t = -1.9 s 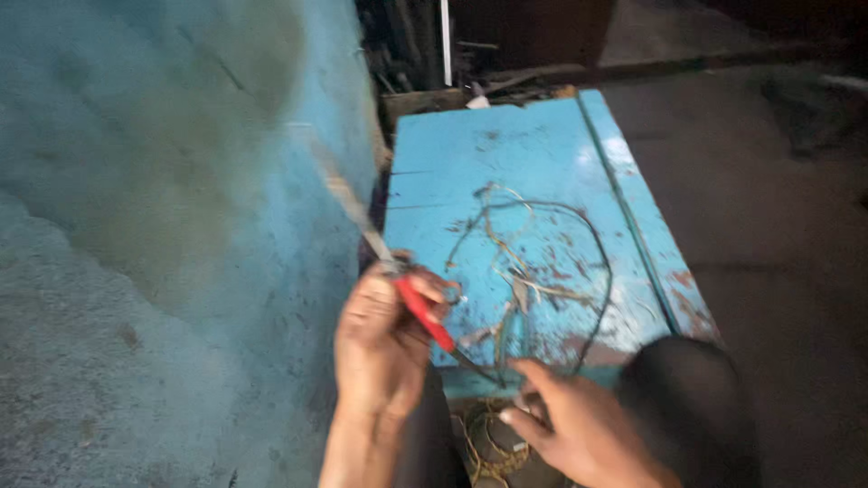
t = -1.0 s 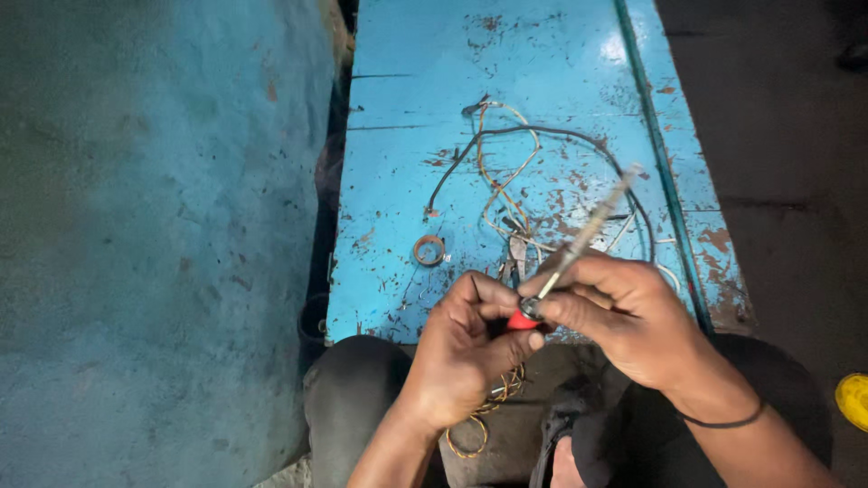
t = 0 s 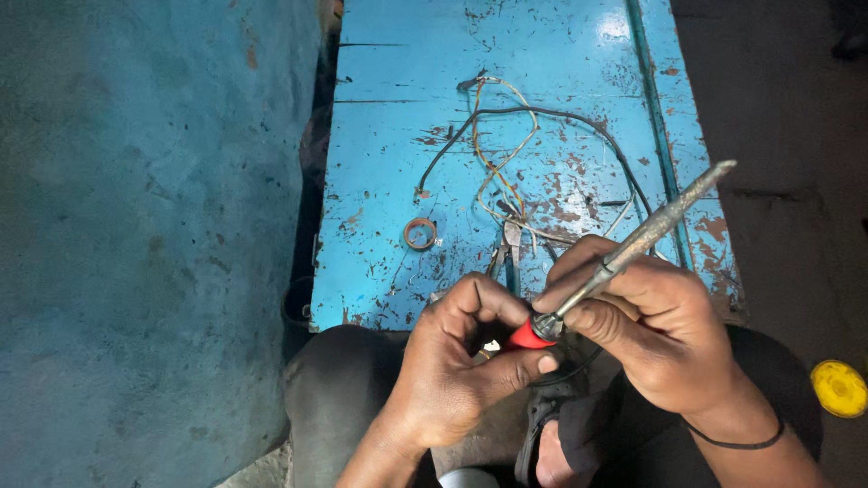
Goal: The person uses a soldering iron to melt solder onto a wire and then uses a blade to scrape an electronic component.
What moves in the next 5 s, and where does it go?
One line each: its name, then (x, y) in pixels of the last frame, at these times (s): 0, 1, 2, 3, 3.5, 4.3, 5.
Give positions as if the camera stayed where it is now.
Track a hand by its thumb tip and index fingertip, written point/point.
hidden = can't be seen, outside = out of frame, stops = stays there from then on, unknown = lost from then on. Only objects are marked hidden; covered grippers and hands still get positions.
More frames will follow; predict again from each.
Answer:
red-handled soldering iron: (576, 298) (576, 300) (583, 365) (564, 332) (559, 350) (528, 310) (530, 291)
left hand: (551, 363)/(522, 330) (535, 350)/(524, 322) (526, 393)/(514, 347) (523, 377)/(506, 344) (519, 380)/(496, 345) (505, 361)/(501, 315) (516, 337)/(509, 314)
right hand: (571, 312)/(548, 304) (563, 313)/(542, 304) (554, 388)/(543, 367) (552, 351)/(531, 336) (541, 366)/(523, 347) (527, 339)/(506, 323) (529, 314)/(507, 305)

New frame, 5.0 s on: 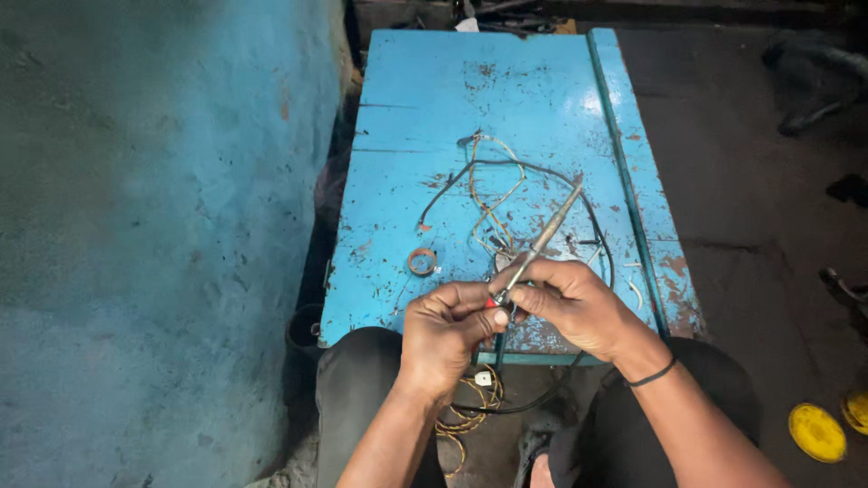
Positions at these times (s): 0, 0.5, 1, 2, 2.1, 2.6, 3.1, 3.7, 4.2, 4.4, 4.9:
red-handled soldering iron: (515, 278) (488, 287) (426, 254) (355, 296) (355, 284) (371, 245) (463, 250) (457, 318) stops
left hand: (505, 314)/(499, 298) (488, 304)/(483, 293) (427, 273)/(432, 276) (349, 286)/(370, 277) (346, 283)/(368, 273) (370, 266)/(381, 257) (461, 277)/(470, 266) (446, 347)/(455, 324) (443, 356)/(449, 328) (445, 354)/(449, 325) (451, 355)/(449, 325)
right hand: (515, 295)/(497, 290) (495, 289)/(480, 281) (733, 383)/(728, 369) (639, 455)/(644, 463) (637, 460)/(639, 465) (637, 458)/(636, 464) (726, 402)/(733, 410) (494, 351)/(492, 336) (436, 337)/(437, 323) stops

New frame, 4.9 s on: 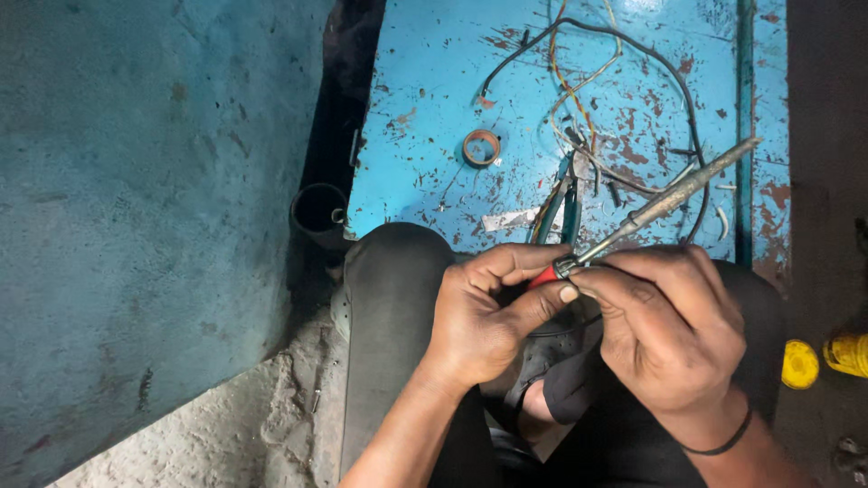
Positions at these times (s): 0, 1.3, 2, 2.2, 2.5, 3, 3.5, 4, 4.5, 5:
left hand: (568, 296)/(566, 256) (563, 290)/(566, 255) (566, 294)/(568, 257) (566, 299)/(567, 259) (562, 301)/(566, 263) (558, 295)/(560, 259) (565, 302)/(566, 263) (570, 303)/(570, 264) (560, 308)/(552, 269) (554, 299)/(549, 257)
right hand: (583, 272)/(586, 264) (600, 279)/(591, 267) (618, 300)/(604, 275) (632, 300)/(639, 275) (602, 301)/(603, 280) (607, 307)/(582, 276) (587, 287)/(595, 263) (591, 285)/(583, 258) (591, 284)/(583, 263) (583, 277)/(569, 260)

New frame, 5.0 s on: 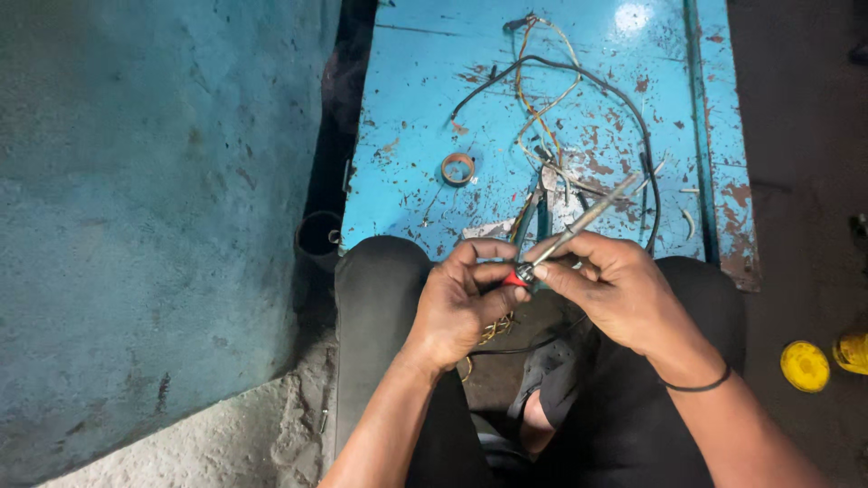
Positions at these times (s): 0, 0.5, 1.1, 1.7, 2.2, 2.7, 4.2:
red-handled soldering iron: (541, 258) (515, 231) (498, 225) (497, 224) (493, 227) (499, 240) (515, 254)
flat metal blade: (488, 230) hidden hidden (546, 247) (585, 245) (598, 243) (534, 239)
left hand: (520, 295)/(513, 258) (502, 269)/(503, 241) (490, 260)/(491, 234) (470, 243)/(485, 238) (477, 243)/(481, 238) (481, 260)/(480, 252) (492, 276)/(493, 260)
right hand: (543, 273)/(532, 260) (501, 246)/(493, 223) (516, 196)/(513, 195) (576, 260)/(570, 244) (606, 299)/(583, 233) (588, 252)/(572, 244) (524, 252)/(532, 239)

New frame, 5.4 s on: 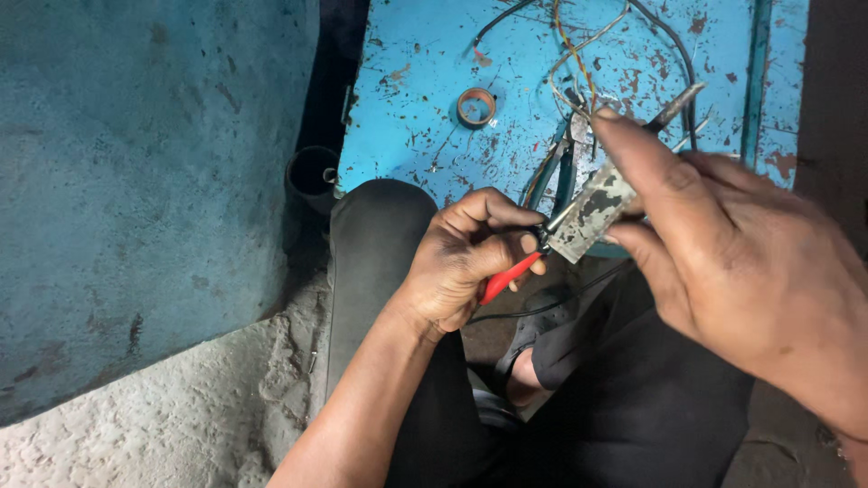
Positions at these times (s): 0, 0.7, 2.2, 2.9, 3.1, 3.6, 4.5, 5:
red-handled soldering iron: (556, 224) (565, 220) (574, 217) (576, 218) (577, 218) (579, 216) (572, 210) (573, 209)
flat metal blade: (594, 210) (600, 222) (599, 242) (597, 238) (597, 236) (599, 235) (609, 278) (621, 217)
right hand: (612, 245)/(609, 122) (616, 247)/(615, 200) (646, 271)/(622, 225) (642, 266)/(627, 220) (644, 262)/(628, 221) (639, 257)/(634, 217) (596, 280)/(588, 273) (638, 249)/(615, 222)

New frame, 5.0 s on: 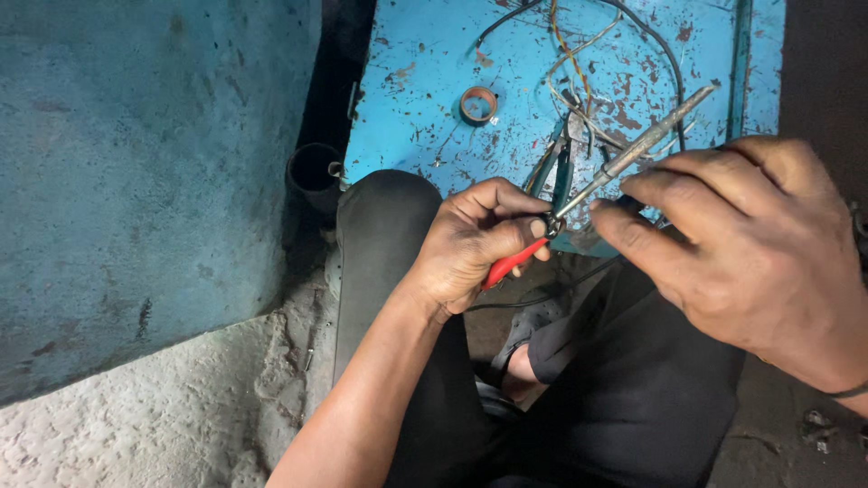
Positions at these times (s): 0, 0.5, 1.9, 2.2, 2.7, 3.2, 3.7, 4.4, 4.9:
red-handled soldering iron: (570, 206) (565, 203) (566, 201) (562, 198) (564, 199) (564, 200) (563, 207) (563, 206) (543, 189)
flat metal blade: (617, 210) (614, 199) (571, 228) (582, 221) (599, 213) (612, 202) (605, 195) (567, 223) (591, 225)
left hand: (538, 227)/(541, 214) (538, 224)/(539, 212) (538, 226)/(539, 215) (537, 219)/(538, 209) (536, 215)/(541, 205) (534, 216)/(542, 207) (538, 224)/(542, 214) (534, 222)/(537, 214) (514, 205)/(523, 198)
right hand: (633, 240)/(611, 215) (616, 229)/(590, 205) (587, 249)/(580, 228) (601, 245)/(598, 218) (613, 234)/(606, 225) (612, 225)/(599, 226) (603, 238)/(591, 233) (580, 226)/(581, 211) (583, 208)/(585, 195)

